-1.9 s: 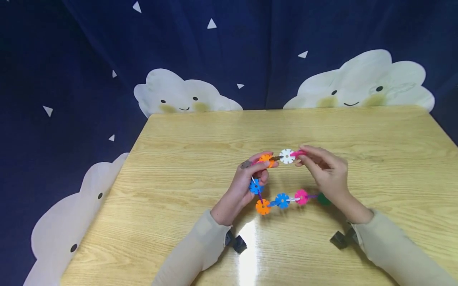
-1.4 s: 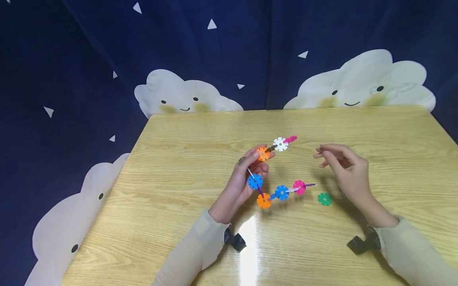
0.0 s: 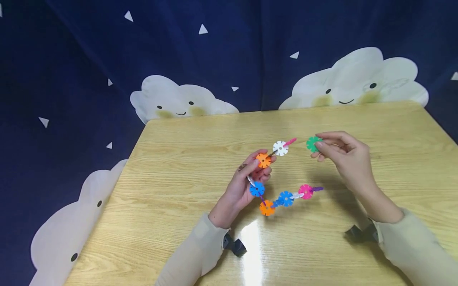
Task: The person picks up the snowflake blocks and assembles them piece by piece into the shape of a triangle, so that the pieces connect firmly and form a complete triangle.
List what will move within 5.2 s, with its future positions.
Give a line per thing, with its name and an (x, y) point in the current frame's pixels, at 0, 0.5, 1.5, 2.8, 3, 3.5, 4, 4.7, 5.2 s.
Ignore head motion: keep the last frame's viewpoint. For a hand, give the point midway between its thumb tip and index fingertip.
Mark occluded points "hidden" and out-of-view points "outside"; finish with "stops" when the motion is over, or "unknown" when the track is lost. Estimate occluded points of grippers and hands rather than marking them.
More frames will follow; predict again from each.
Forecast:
multicolored snowflake block chain: (257, 189) (259, 192) (258, 190) (248, 179) (248, 179) (251, 178) (264, 180) (279, 188) (281, 191)
green snowflake block: (314, 144) (310, 145) (308, 151) (276, 123) (276, 122) (275, 120) (259, 112) (260, 126) (264, 132)
left hand: (265, 156) (271, 161) (272, 162) (251, 150) (247, 145) (247, 147) (250, 152) (260, 158) (263, 150)
right hand: (319, 140) (315, 141) (309, 148) (309, 153) (299, 159) (303, 152) (308, 142) (304, 141) (298, 145)

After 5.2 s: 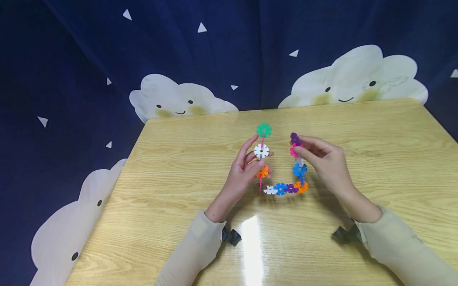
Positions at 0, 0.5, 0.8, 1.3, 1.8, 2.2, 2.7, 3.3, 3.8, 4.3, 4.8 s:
multicolored snowflake block chain: (281, 189) (280, 192) (279, 194) (278, 194) (275, 201) (274, 205) (274, 209) (275, 210) (271, 206) (270, 204) (276, 193)
green snowflake block: (264, 130) (271, 135) (275, 138) (275, 139) (268, 146) (266, 149) (265, 153) (267, 154) (264, 150) (262, 149) (274, 140)
left hand: (263, 148) (268, 152) (270, 154) (270, 154) (267, 151) (267, 153) (267, 154) (268, 155) (266, 151) (261, 147) (255, 172)
right hand: (298, 143) (291, 148) (289, 149) (287, 151) (280, 158) (279, 161) (276, 164) (277, 165) (290, 167) (291, 178) (298, 171)

